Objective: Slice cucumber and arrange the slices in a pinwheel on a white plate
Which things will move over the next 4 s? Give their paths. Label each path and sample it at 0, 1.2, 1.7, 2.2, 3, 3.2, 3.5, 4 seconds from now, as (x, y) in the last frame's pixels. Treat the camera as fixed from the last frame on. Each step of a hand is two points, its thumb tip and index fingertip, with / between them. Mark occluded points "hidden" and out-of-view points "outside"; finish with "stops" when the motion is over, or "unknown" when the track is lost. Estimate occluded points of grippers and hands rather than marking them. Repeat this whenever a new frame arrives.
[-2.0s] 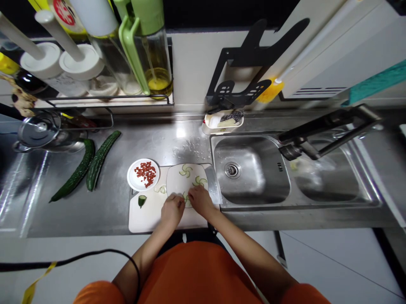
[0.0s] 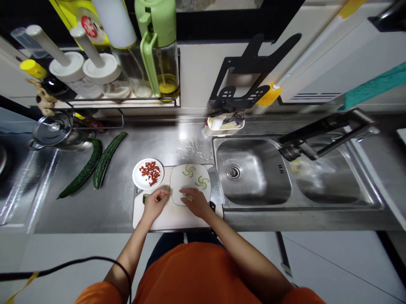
thin cucumber slices: (169, 192) (179, 196) (177, 185) stops
left hand: (168, 195)/(168, 195) (177, 196)/(177, 193) (172, 186)/(172, 187) (170, 184)/(173, 184) (168, 187)/(170, 182) (174, 194)/(175, 186) (177, 196)/(177, 186) (165, 193)/(165, 186)
right hand: (183, 198)/(180, 192) (185, 200)/(181, 200) (185, 185)/(183, 187) (183, 180)/(181, 182) (186, 186)/(182, 181) (183, 191)/(180, 184) stops

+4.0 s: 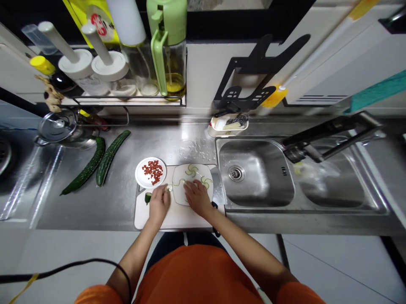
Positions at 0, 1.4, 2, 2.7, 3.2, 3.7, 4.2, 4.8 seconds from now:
thin cucumber slices: (169, 187) (169, 187) (172, 192) (175, 197) (178, 200) (178, 200) (181, 192) (180, 182)
left hand: (167, 192)/(168, 185) (169, 187)/(170, 184) (168, 196)/(168, 196) unknown
right hand: (187, 193)/(184, 186) (188, 202)/(184, 198) (181, 198)/(176, 192) (180, 197)/(178, 199) (182, 199)/(180, 201) (183, 201)/(180, 203) (185, 196)/(182, 196) (184, 187)/(181, 187)

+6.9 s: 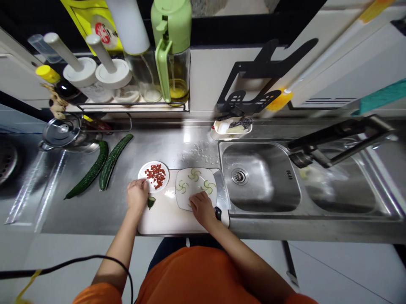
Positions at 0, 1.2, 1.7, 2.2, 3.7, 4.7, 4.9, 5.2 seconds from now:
left hand: (146, 182)/(146, 181) (180, 189)/(181, 188) (182, 189)/(184, 188) (182, 191)/(185, 188) (161, 184)/(162, 183) (180, 178)/(181, 179) (193, 177)/(195, 177) (196, 176)/(197, 177)
right hand: (193, 201)/(190, 203) (192, 199)/(189, 200) (190, 194)/(187, 193) (188, 193)/(184, 188) (190, 196)/(186, 193) (196, 193)/(192, 190) (200, 188)/(196, 185) (201, 184)/(198, 181)

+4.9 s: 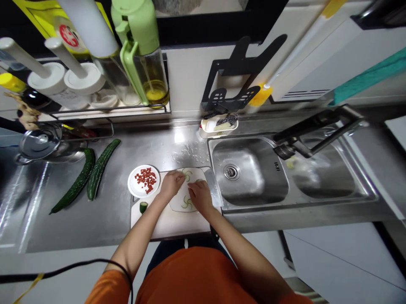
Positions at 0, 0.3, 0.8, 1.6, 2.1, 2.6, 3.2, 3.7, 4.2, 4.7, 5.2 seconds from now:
left hand: (184, 177)/(185, 178) (187, 177)/(187, 178) (186, 176)/(187, 175) (182, 179)/(184, 178) (181, 179)/(184, 176) (184, 179)/(187, 176) (184, 179)/(187, 176) (164, 189)/(166, 186) (142, 193)/(144, 194) (146, 193)/(147, 197) (146, 189)/(147, 192)
right hand: (191, 188)/(187, 186) (192, 184)/(189, 182) (191, 181)/(188, 176) (189, 176)/(189, 178) (189, 176)/(188, 177) (189, 177)/(188, 178) (190, 177)/(188, 176) (190, 185)/(188, 184) (186, 193)/(183, 194) stops

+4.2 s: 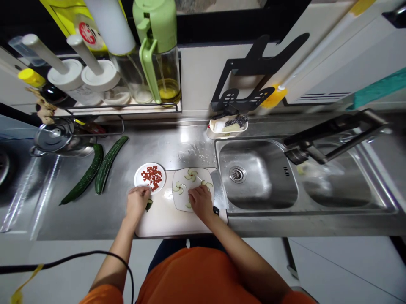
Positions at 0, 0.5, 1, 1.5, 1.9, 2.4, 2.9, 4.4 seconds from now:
left hand: (148, 190)/(150, 191) (152, 191)/(152, 194) (152, 187)/(152, 190) (180, 188)/(180, 189) (198, 192)/(200, 194) (202, 191)/(202, 192) (205, 188)/(204, 191) (205, 184)/(205, 186)
right hand: (191, 193)/(189, 194) (191, 195)/(188, 196) (190, 194)/(188, 195) (191, 192)/(188, 191) (203, 193)/(201, 194) (208, 194)/(206, 195) (211, 192)/(208, 192) (211, 192)/(208, 190)

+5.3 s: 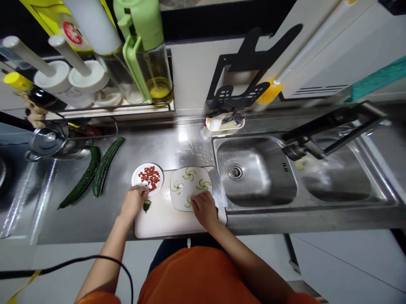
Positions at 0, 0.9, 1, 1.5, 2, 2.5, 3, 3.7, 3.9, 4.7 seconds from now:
left hand: (147, 191)/(148, 193) (148, 192)/(149, 193) (155, 194)/(156, 195) (190, 204)/(191, 205) (191, 205)/(192, 205) (191, 205)/(192, 205) (189, 205)/(192, 205) (176, 203)/(172, 196) (179, 203)/(174, 198) (175, 204)/(171, 195)
right hand: (193, 200)/(190, 201) (194, 201)/(192, 203) (195, 201)/(193, 203) (203, 204)/(200, 204) (198, 206)/(193, 203) (197, 206)/(193, 205) (198, 206)/(194, 203) (213, 198)/(213, 191) (213, 197)/(210, 192) (210, 195)/(210, 191)

